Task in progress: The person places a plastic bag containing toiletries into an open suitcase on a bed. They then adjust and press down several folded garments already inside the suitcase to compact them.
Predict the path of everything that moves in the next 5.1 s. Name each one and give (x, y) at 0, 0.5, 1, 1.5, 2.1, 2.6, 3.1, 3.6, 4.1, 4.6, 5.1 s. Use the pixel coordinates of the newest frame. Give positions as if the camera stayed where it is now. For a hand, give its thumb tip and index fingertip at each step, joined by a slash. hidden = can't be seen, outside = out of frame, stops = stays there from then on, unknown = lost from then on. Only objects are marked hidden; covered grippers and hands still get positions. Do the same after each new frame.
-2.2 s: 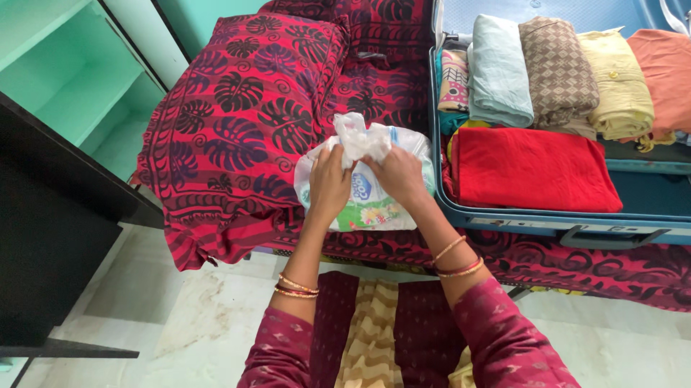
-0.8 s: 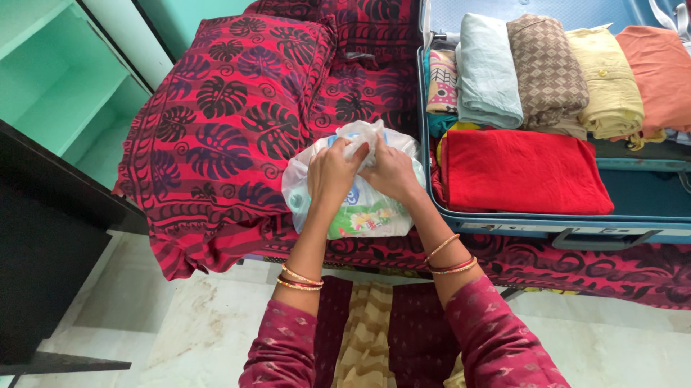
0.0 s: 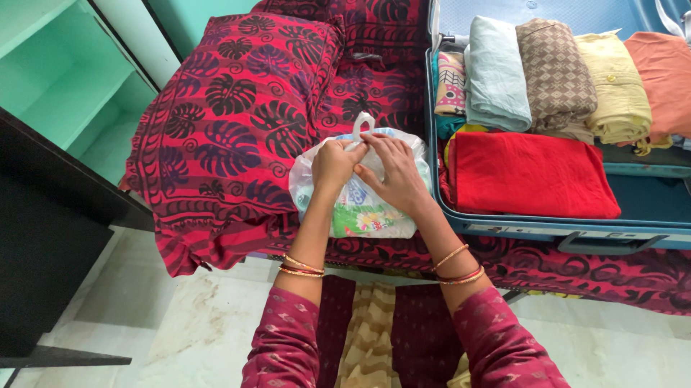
left hand: (367, 143)/(360, 146) (371, 142)/(355, 141) (394, 181)/(375, 153) (372, 160)/(365, 159) (365, 140)/(363, 154) (358, 142)/(341, 128) (368, 146)/(360, 147) (369, 160)/(361, 173) (365, 150)/(354, 150) (371, 167)/(363, 160) (371, 163)/(362, 160)
right hand: (357, 170)/(362, 133) (363, 173)/(374, 142) (388, 140)/(392, 131) (399, 158)/(415, 139) (360, 173)/(370, 139) (362, 150)/(371, 148) (370, 144)/(376, 145) (374, 160)/(376, 156) (370, 144)/(374, 133) (372, 137)/(373, 128) (375, 147)/(385, 152)

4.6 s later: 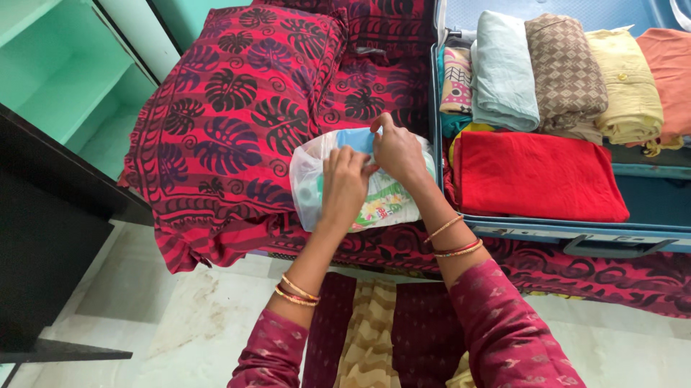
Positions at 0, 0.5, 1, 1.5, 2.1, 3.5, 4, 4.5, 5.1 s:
white plastic bag of toiletries: (364, 180) (363, 181) (366, 182) (365, 183) (366, 187) (360, 200) (360, 200) (359, 200) (358, 207)
left hand: (376, 166)/(368, 159) (375, 162)/(366, 158) (372, 158)/(365, 155) (364, 151)/(357, 123) (366, 158)/(354, 135) (376, 206)/(363, 177) (377, 210)/(365, 182) (379, 217)/(365, 190) (387, 232)/(368, 204)
right hand: (377, 134)/(378, 125) (380, 146)/(391, 151) (372, 143)/(384, 151) (369, 147)/(378, 112) (375, 153)/(379, 132) (390, 199)/(388, 172) (391, 204)/(389, 177) (390, 211)/(391, 185) (393, 222)/(393, 197)

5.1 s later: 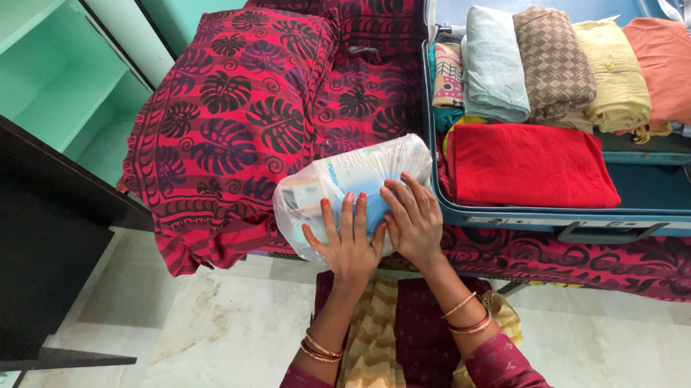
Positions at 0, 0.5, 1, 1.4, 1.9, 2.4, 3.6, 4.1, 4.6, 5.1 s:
white plastic bag of toiletries: (352, 197) (352, 199) (351, 201) (350, 201) (352, 203) (356, 212) (354, 215) (352, 213) stops
left hand: (381, 221)/(361, 194) (383, 226)/(361, 200) (390, 229)/(364, 199) (390, 244)/(365, 203) (386, 249)/(360, 209) (374, 264)/(358, 226) (374, 266)/(355, 226) (374, 266)/(356, 228) (374, 266)/(352, 227) (373, 258)/(351, 215)
right hand: (386, 211)/(385, 187) (387, 215)/(384, 192) (388, 214)/(385, 192) (388, 212)/(384, 192) (379, 223)/(382, 199) (374, 243)/(378, 221) (376, 274)/(423, 206) (376, 274)/(408, 203) (376, 275)/(402, 203) (376, 262)/(396, 198)

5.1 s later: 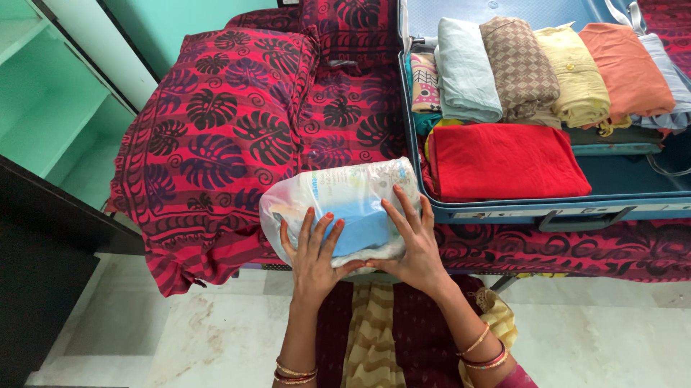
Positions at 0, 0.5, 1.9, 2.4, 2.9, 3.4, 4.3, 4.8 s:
white plastic bag of toiletries: (341, 213) (342, 212) (338, 211) (336, 217) (336, 242) (342, 254) (364, 267) (563, 199)
left hand: (365, 262)/(341, 220) (361, 258)/(338, 206) (282, 249)/(284, 241) (285, 248)/(288, 239) (265, 278)/(291, 247) (263, 293)/(287, 256) (258, 321)/(282, 262) (503, 255)/(435, 211)
right hand: (368, 266)/(384, 201) (363, 266)/(368, 196) (362, 253)/(369, 185) (369, 262)/(371, 191) (376, 291)/(379, 218) (385, 301)/(387, 230) (430, 321)/(451, 257) (609, 276)/outside

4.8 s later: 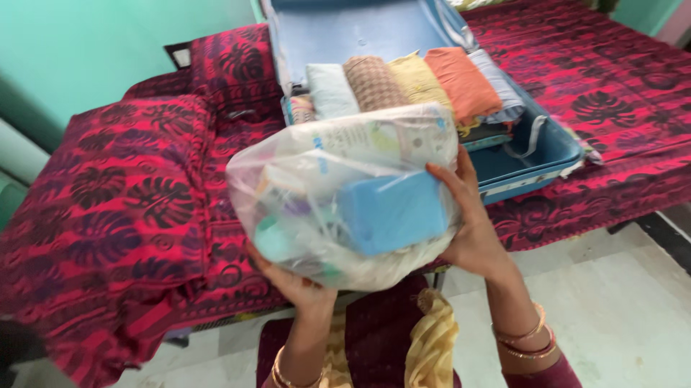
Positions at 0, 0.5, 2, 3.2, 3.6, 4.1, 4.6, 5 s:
white plastic bag of toiletries: (348, 197) (451, 127) (486, 136) (486, 144) (489, 144) (483, 146) (485, 145) (489, 145)
left hand: (303, 253)/(250, 230) (358, 161)/(380, 137) (431, 146)/(440, 142) (443, 137)/(422, 133) (443, 144)/(427, 139) (517, 122)/(491, 103) (513, 139)/(491, 116) (510, 134)/(488, 114)
right hand: (411, 248)/(429, 167) (503, 177)/(528, 99) (537, 158)/(530, 110) (530, 170)/(519, 126) (525, 167)/(515, 124) (532, 168)/(516, 126) (538, 167)/(531, 113) (539, 129)/(533, 112)

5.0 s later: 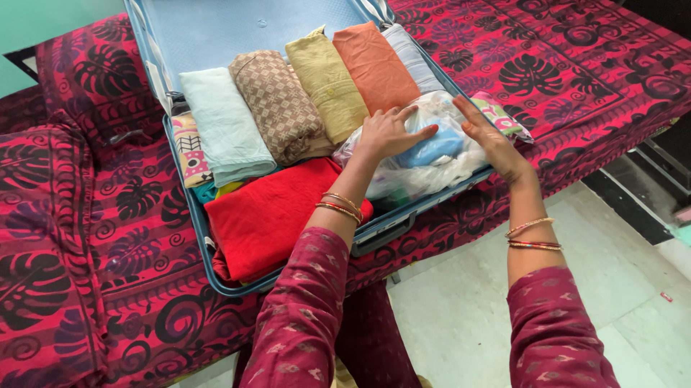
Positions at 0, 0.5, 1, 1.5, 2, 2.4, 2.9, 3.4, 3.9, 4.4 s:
left hand: (437, 133)/(413, 106) (440, 129)/(412, 106) (436, 130)/(414, 105) (465, 171)/(448, 127) (449, 161)/(438, 115) (364, 89)/(345, 62) (351, 88)/(332, 66) (398, 70)/(386, 39) (401, 80)/(373, 58) (369, 99)/(352, 61)
right hand: (467, 127)/(460, 104) (453, 128)/(442, 112) (452, 133)/(444, 116) (455, 133)/(446, 116) (450, 137)/(440, 117) (453, 134)/(444, 117) stops

